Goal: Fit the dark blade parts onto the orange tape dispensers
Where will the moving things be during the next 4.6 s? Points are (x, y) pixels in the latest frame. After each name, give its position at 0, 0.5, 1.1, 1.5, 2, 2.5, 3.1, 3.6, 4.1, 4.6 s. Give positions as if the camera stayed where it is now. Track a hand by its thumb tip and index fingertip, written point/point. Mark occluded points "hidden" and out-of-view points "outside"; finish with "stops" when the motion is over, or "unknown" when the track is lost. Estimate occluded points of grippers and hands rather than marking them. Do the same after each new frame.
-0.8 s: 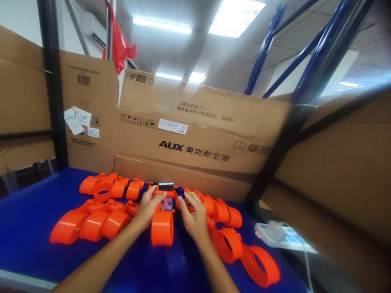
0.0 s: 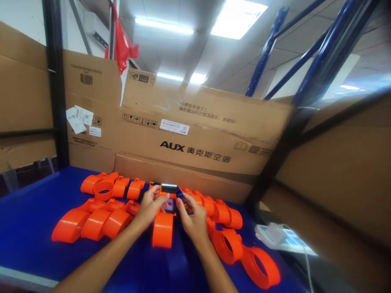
orange tape dispenser: (164, 223) (164, 223) (162, 226) (166, 237) (163, 239) (156, 218) (163, 232) (162, 221) (169, 216) (179, 205)
small dark blue side piece: (179, 193) (178, 193) (179, 193) (182, 200) (176, 198) (155, 181) (167, 193) (159, 185) (160, 185) (166, 197)
dark blue blade cover: hidden hidden hidden hidden hidden (177, 218) (184, 208) (178, 198) (185, 189) (189, 199)
left hand: (170, 193)/(168, 189) (169, 192)/(168, 191) (172, 193)/(172, 189) (178, 207)/(183, 195) (177, 200)/(182, 196) (154, 179)/(165, 179) (166, 189)/(173, 186) (159, 183)/(167, 184) (158, 183)/(168, 184) (170, 196)/(164, 182)
right hand: (178, 200)/(178, 191) (179, 201)/(175, 192) (187, 196)/(186, 184) (186, 195)/(181, 190) (177, 194)/(181, 198) (177, 227)/(174, 218) (192, 199)/(192, 199) (184, 197)/(173, 192) (187, 194)/(186, 181) (185, 202)/(186, 187)

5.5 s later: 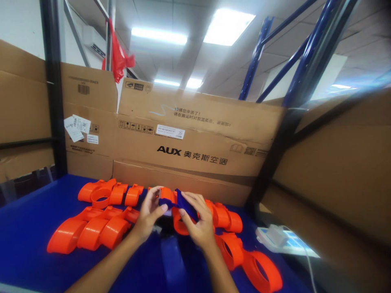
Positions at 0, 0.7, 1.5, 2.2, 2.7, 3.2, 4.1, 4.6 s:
orange tape dispenser: (176, 212) (168, 205) (169, 201) (188, 198) (164, 190) (153, 192) (139, 195) (136, 196)
dark blue blade cover: (186, 204) (183, 210) (178, 209) (207, 190) (179, 185) hidden hidden hidden
left hand: (167, 203)/(163, 187) (165, 215)/(164, 189) (167, 204)/(160, 193) (174, 214)/(172, 189) (162, 197)/(163, 189) unknown
right hand: (181, 208)/(180, 193) (177, 217)/(181, 193) (173, 215)/(178, 194) (205, 197)/(197, 186) (198, 193)/(182, 191) (199, 193)/(185, 195) (194, 194)/(185, 197) (192, 196)/(185, 199)

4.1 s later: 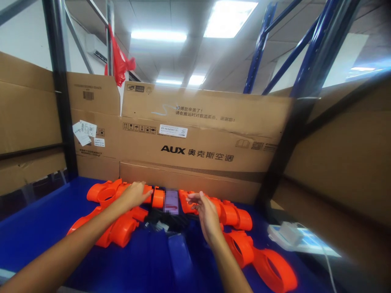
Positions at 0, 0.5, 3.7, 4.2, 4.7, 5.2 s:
orange tape dispenser: hidden (133, 195) (154, 209) (156, 213) (158, 217) (161, 221)
left hand: (150, 189)/(148, 182) (132, 201)/(145, 186) (154, 185)/(161, 194) unknown
right hand: (200, 193)/(191, 196) (197, 194)/(191, 197) (166, 230)/(164, 230) unknown

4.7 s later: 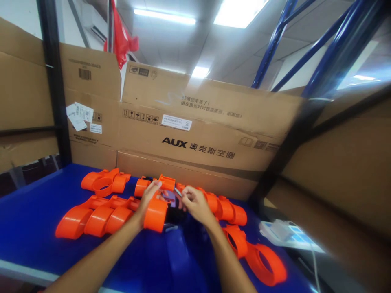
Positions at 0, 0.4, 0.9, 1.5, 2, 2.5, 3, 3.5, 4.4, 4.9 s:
orange tape dispenser: (158, 209) (160, 214) (163, 214) (161, 209) (163, 214) (152, 203) (157, 207) (168, 220) (165, 222) (166, 224)
silver metal blade: (178, 192) (184, 186) (186, 185) (175, 179) (171, 181) (158, 173) (162, 175) hidden hidden hidden
black blade holder: hidden hidden hidden hidden hidden hidden (181, 191) (174, 187) stops
left hand: (162, 181)/(163, 187) (166, 186)/(166, 188) (167, 186)/(167, 189) (164, 183)/(164, 184) (168, 187)/(169, 192) (152, 177)/(150, 188) (158, 180)/(157, 188) (173, 191)/(173, 188) (171, 193)/(169, 193) (172, 195)/(170, 195)
right hand: (181, 194)/(182, 198) (190, 185)/(189, 183) (191, 187)/(189, 183) (185, 189)/(182, 182) (182, 190)/(177, 186) (168, 205)/(163, 197) (177, 191)/(174, 184) (178, 193)/(174, 184) (192, 215)/(189, 213) (194, 225)/(193, 215)

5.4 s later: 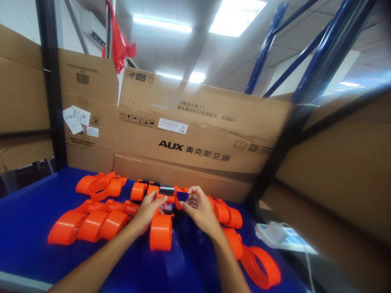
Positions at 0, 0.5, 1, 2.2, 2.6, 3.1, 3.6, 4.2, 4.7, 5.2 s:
orange tape dispenser: (161, 226) (162, 227) (161, 227) (162, 226) (162, 224) (163, 224) (161, 236) (160, 239) (157, 229) (159, 225)
small dark blue side piece: (182, 196) (178, 197) (177, 198) (175, 195) (174, 194) (172, 192) (179, 199) (173, 196) (163, 190) (155, 188)
right hand: (182, 201)/(188, 194) (176, 201)/(181, 201) (176, 202)/(179, 204) (176, 201)/(176, 198) (176, 202)/(173, 195) (176, 202)/(172, 194) (184, 195)/(177, 187) (175, 195)/(176, 195) (179, 202)/(179, 191) (182, 227)/(177, 225)

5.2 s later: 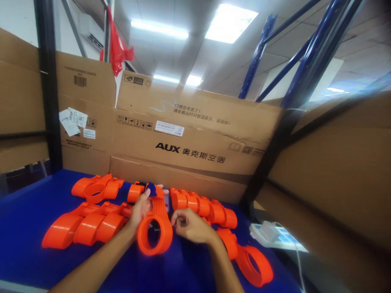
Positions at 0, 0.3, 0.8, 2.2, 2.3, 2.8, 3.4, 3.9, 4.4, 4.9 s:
orange tape dispenser: (155, 226) (161, 238) (163, 226) (175, 211) (175, 211) (170, 210) (165, 195) (171, 193) (159, 196) (120, 182)
small dark blue side piece: (152, 190) (161, 195) (156, 190) (161, 196) (161, 195) (158, 200) hidden hidden hidden hidden
dark blue blade cover: (178, 221) (184, 212) (172, 196) (177, 196) (177, 196) (176, 200) (173, 203) (182, 198) (174, 184) (129, 173)
left hand: (152, 186)/(163, 187) (162, 194)/(173, 201) (157, 189)/(169, 193) (163, 196)/(161, 187) (163, 197)/(160, 186) (161, 200)/(159, 182) (163, 196)/(158, 183) (167, 203)/(163, 181) (160, 195)/(158, 179) (129, 175)/(124, 174)
right hand: (178, 228)/(174, 226) (189, 199)/(189, 199) (181, 196)/(175, 190) (181, 200)/(179, 192) (181, 200)/(179, 192) (176, 208)/(176, 190) (172, 211)/(175, 190) (179, 204)/(183, 186) unknown

